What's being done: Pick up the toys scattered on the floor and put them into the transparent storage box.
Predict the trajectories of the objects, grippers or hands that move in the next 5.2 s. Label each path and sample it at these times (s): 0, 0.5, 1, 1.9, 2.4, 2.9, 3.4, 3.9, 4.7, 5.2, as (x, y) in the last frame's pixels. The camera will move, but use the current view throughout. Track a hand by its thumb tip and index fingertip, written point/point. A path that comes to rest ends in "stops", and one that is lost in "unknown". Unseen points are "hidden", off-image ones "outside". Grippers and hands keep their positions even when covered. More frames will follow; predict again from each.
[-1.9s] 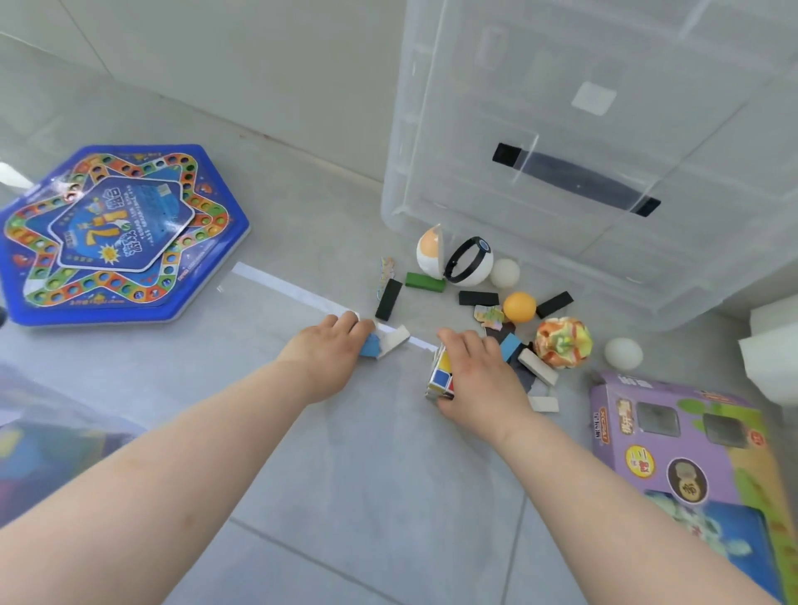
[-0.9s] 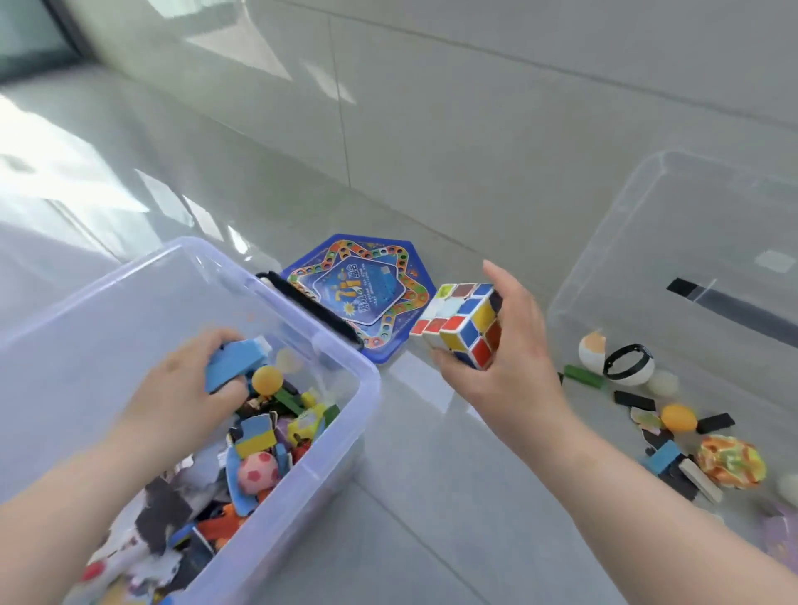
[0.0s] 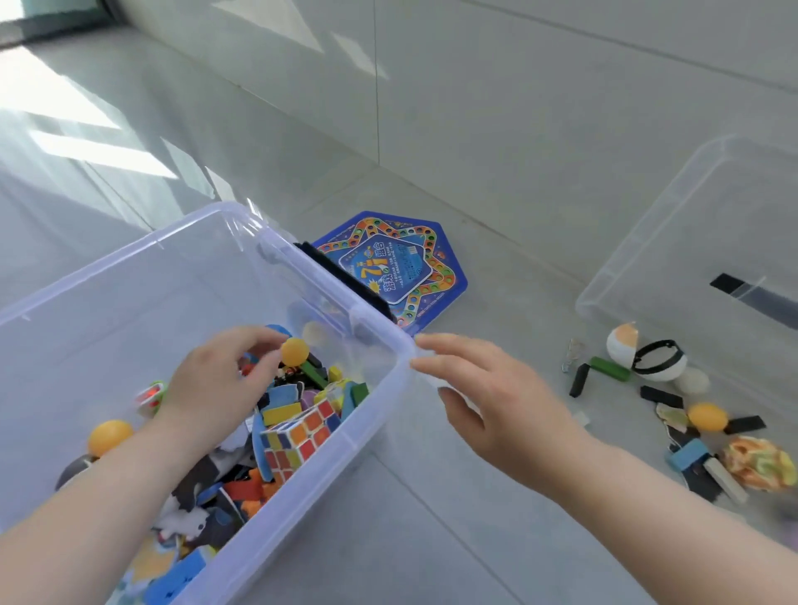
light blue block: (687, 454) (687, 454) (687, 454) (687, 454) (684, 462) (610, 443) (587, 422) (298, 331) hidden hidden
white block: (726, 480) (726, 480) (726, 480) (719, 475) (708, 487) (698, 482) (718, 464) (554, 295) hidden hidden
white block: (730, 519) (730, 519) (730, 519) (719, 496) hidden hidden hidden (572, 312) hidden hidden
large dark animal cutout: (702, 479) (702, 479) (702, 479) (702, 479) (702, 479) (680, 495) (686, 481) (511, 335) hidden hidden
left hand: (272, 347)/(285, 334) (652, 434)/(636, 438) (589, 449)/(582, 399) (668, 441)/(649, 426) (687, 471)/(659, 442) (609, 442)/(603, 433) (593, 423)/(580, 423) (319, 328)/(306, 330) (382, 317)/(413, 316) (577, 459)/(580, 459)
right hand: (440, 381)/(413, 371) (712, 551)/(698, 511) outside/(741, 557) (728, 506)/(728, 489) (734, 514)/(719, 467) (668, 483)/(705, 486) (675, 471)/(699, 472) (512, 305)/(529, 307) (536, 353)/(521, 349) (666, 456)/(677, 414)

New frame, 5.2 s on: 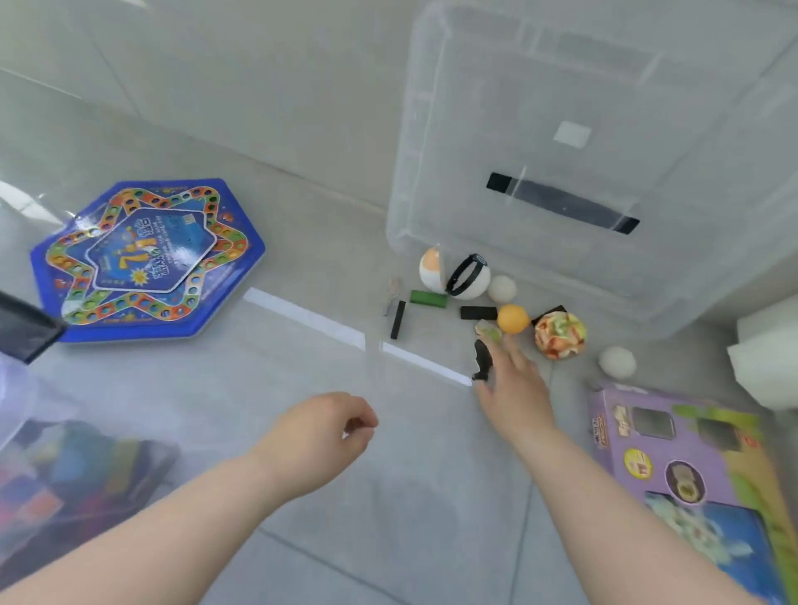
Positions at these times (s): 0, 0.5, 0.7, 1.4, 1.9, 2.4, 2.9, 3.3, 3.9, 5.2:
black block: (398, 319) (398, 319) (401, 311) (343, 383) (361, 373) (284, 246) outside hidden hidden hidden
small pale animal cutout: (391, 296) (391, 296) (391, 296) (370, 375) (380, 375) (318, 233) outside hidden hidden hidden
dark and blue animal cutout: (483, 359) (461, 396) (460, 397) (485, 428) (507, 455) (413, 380) outside hidden hidden hidden
small colorful cutout: (487, 332) hidden hidden hidden (523, 420) (432, 335) outside hidden hidden hidden
multicolored patterned ball: (560, 334) (560, 334) (560, 334) (560, 334) (560, 334) (560, 334) (560, 334) (560, 334) (560, 334) (543, 349)
left hand: (371, 414)/(381, 410) (395, 350)/(383, 308) (412, 340)/(408, 310) (333, 389)/(340, 377) (368, 378)/(358, 387) (291, 255)/(311, 226) outside outside (450, 351)/(460, 329) (475, 261)/(480, 249)
right hand: (478, 373)/(486, 327) (467, 399)/(463, 378) (465, 398)/(464, 369) (497, 411)/(481, 403) (522, 442)/(501, 428) (410, 358)/(375, 343) outside (125, 308)/(8, 312) (552, 369)/(576, 316) (533, 358)/(544, 326)

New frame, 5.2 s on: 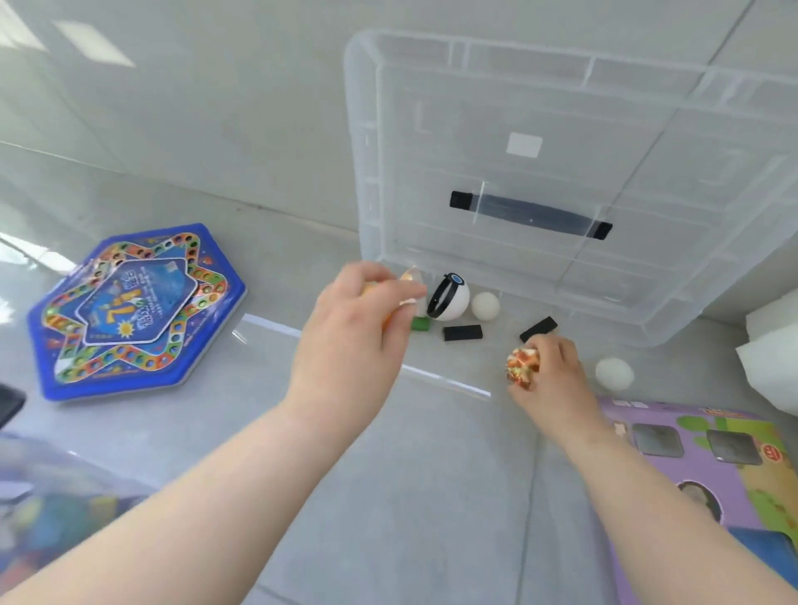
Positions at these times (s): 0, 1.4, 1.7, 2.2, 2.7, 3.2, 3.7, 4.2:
multicolored patterned ball: (525, 365) hidden hidden hidden hidden hidden outside outside
white ping-pong ball: (614, 373) (614, 373) (614, 373) (584, 360) (504, 358) (364, 354) (54, 345) outside
white ping-pong ball: (485, 306) (485, 306) (485, 306) (485, 306) (476, 307) (488, 312) outside hidden
white hinged capsule ball with black band: (438, 294) (438, 294) (438, 294) (438, 294) (415, 323) (315, 317) outside outside
left hand: (411, 293)/(424, 277) outside (275, 361)/(321, 355) (422, 326)/(420, 278) (406, 345)/(389, 298) (345, 369)/(327, 260) outside outside
right hand: (515, 376)/(524, 340) (274, 409)/(256, 362) (565, 400)/(592, 354) (584, 370)/(581, 351) (488, 333)/(467, 279) (480, 323)/(478, 298) outside outside

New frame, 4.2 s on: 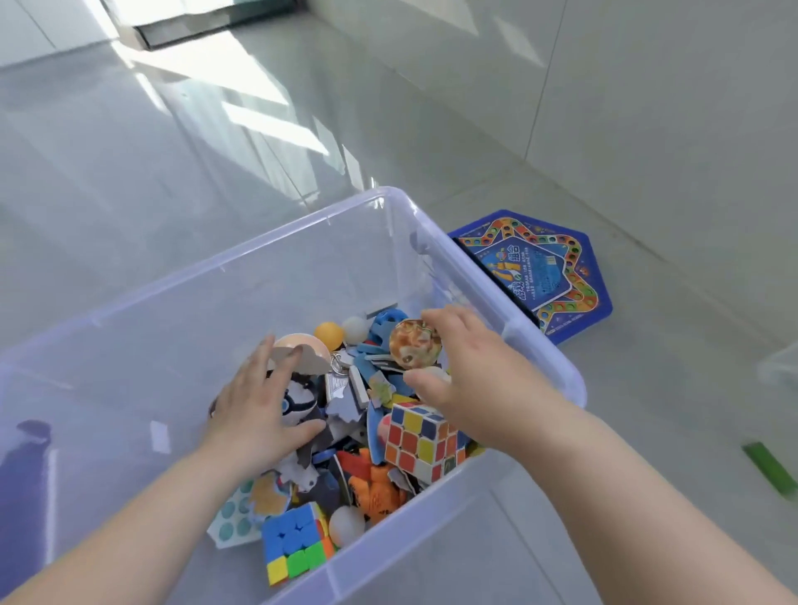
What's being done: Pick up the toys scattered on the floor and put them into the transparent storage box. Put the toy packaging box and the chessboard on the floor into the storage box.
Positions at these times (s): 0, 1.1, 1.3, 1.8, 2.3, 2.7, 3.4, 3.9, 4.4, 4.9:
white hinged capsule ball with black band: (294, 378) hidden hidden hidden hidden hidden hidden (343, 393) hidden hidden
green block: (771, 468) (771, 468) (765, 465) (720, 531) (699, 592) outside (352, 433) hidden hidden hidden
left hand: (326, 405)/(298, 333) (787, 518)/outside (771, 496)/outside (714, 531)/(689, 535) outside/(672, 594) outside (355, 372)/(360, 334) (623, 449)/(615, 363) outside outside/(673, 598)
right hand: (405, 351)/(410, 300) outside outside outside outside outside (465, 362)/(459, 311) (549, 341)/(552, 293) outside outside

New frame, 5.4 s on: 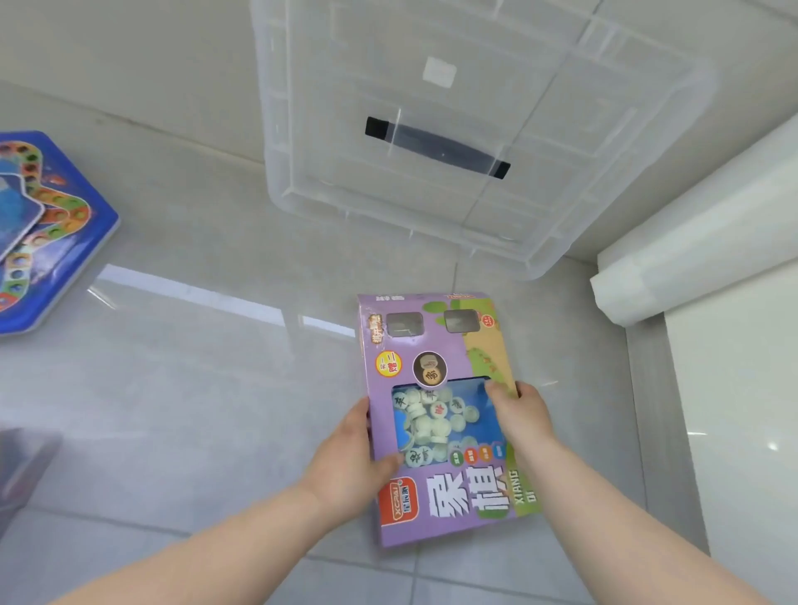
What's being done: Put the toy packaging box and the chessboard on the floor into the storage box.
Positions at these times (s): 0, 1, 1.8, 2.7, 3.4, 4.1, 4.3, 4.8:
purple Chinese chess packaging box: (441, 412) outside outside outside outside stops
blue hexagonal chessboard: (19, 225) (19, 225) (19, 225) (19, 225) (19, 225) outside outside (227, 294)
right hand: (486, 380)/(492, 388) outside outside outside (60, 269)/(107, 252) outside/(48, 198) outside (221, 333)/(268, 302)

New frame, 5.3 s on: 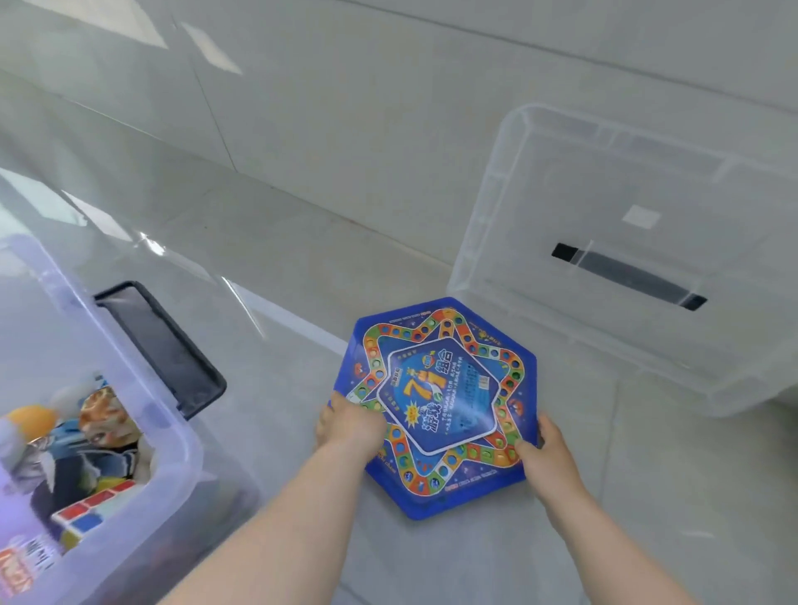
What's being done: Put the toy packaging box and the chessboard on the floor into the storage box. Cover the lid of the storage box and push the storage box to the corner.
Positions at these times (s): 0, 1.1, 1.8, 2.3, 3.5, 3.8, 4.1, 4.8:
blue hexagonal chessboard: (438, 399) (92, 116) outside outside outside outside outside (46, 510)
left hand: (374, 413)/(346, 397) outside/(27, 224) outside outside outside outside outside (207, 338)/(201, 395)
right hand: (511, 433)/(513, 412) (410, 173)/(405, 161) outside outside outside outside/(6, 467) outside (634, 263)/(642, 210)

